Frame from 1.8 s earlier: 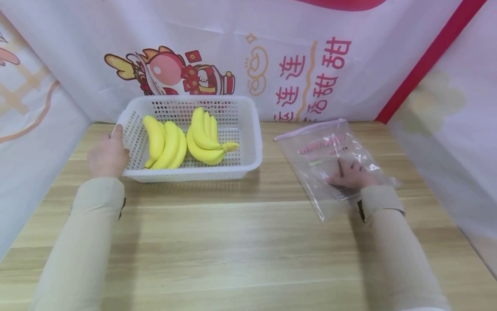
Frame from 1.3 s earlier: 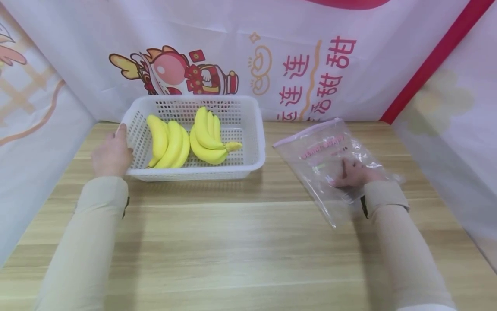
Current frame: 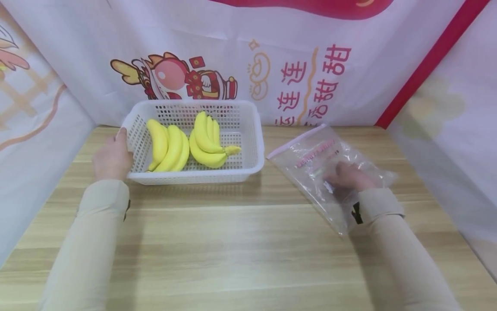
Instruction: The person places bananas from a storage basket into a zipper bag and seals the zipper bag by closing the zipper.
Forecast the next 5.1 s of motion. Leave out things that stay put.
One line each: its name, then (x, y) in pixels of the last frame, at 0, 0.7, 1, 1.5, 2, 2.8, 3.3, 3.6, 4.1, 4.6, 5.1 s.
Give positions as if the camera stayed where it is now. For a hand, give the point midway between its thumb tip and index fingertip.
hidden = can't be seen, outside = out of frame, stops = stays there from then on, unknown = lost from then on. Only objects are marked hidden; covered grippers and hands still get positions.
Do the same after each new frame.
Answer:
right hand: (326, 174) (324, 177) (323, 175) (321, 172) (321, 176) (316, 175) (306, 174) (307, 174) (310, 171) (297, 161) (274, 178)

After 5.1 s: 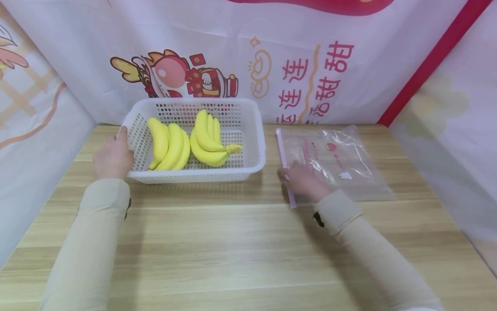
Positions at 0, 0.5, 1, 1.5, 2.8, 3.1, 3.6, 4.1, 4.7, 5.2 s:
clear zipper bag with pink strip: (331, 165) (331, 165) (336, 162) (337, 159) stops
left hand: (125, 138) (125, 138) (125, 138) (125, 138) (125, 138) (125, 138) (125, 135) (148, 120) (200, 135) (202, 135)
right hand: (276, 177) (279, 180) (290, 169) (302, 161) (319, 144) (316, 145) (319, 145) stops

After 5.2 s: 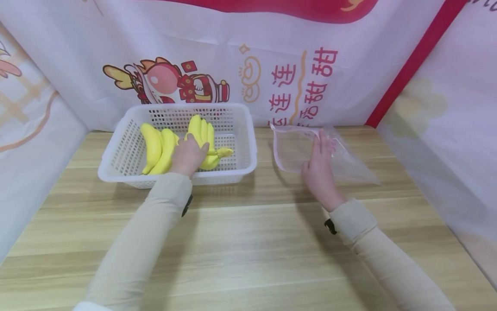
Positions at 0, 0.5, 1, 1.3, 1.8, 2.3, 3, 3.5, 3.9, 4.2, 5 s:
yellow banana bunch: (202, 143) (202, 140) (205, 139) (208, 139) (208, 138) (209, 124) (232, 118) (255, 125) (264, 128) (271, 129) (283, 136)
left hand: (195, 139) (196, 140) (198, 143) (196, 140) (191, 134) (191, 122) (213, 116) (234, 120) (242, 124) (249, 127) (266, 125)

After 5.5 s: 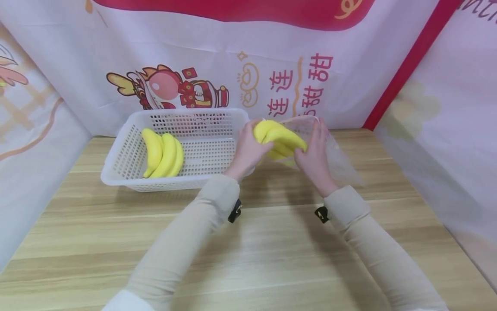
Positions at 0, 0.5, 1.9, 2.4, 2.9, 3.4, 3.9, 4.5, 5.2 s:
yellow banana bunch: (279, 139) (279, 140) (298, 162) stops
yellow banana bunch: (163, 155) (163, 155) (163, 155) (163, 155) (163, 155) (164, 155) (169, 153) (174, 151) (176, 148)
left hand: (262, 133) (261, 132) (245, 131) (203, 125) (159, 135) (150, 144) (156, 144) (174, 152) (175, 151)
right hand: (304, 134) (304, 132) (303, 124) stops

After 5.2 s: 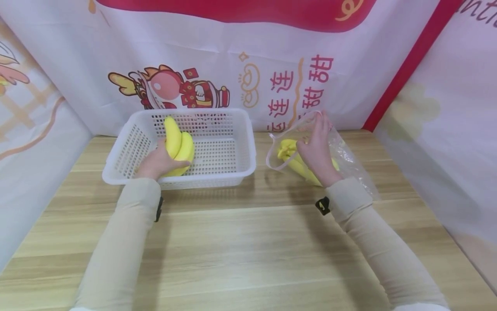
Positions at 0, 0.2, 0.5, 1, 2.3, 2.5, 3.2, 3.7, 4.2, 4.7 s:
yellow banana bunch: (178, 147) (180, 147) (182, 147) (182, 147) (183, 146) (184, 146) (192, 144) (199, 143) stops
left hand: (176, 151) (178, 150) (178, 155) (177, 150) (172, 157) (174, 158) (184, 161) (187, 161) (184, 163) (178, 156)

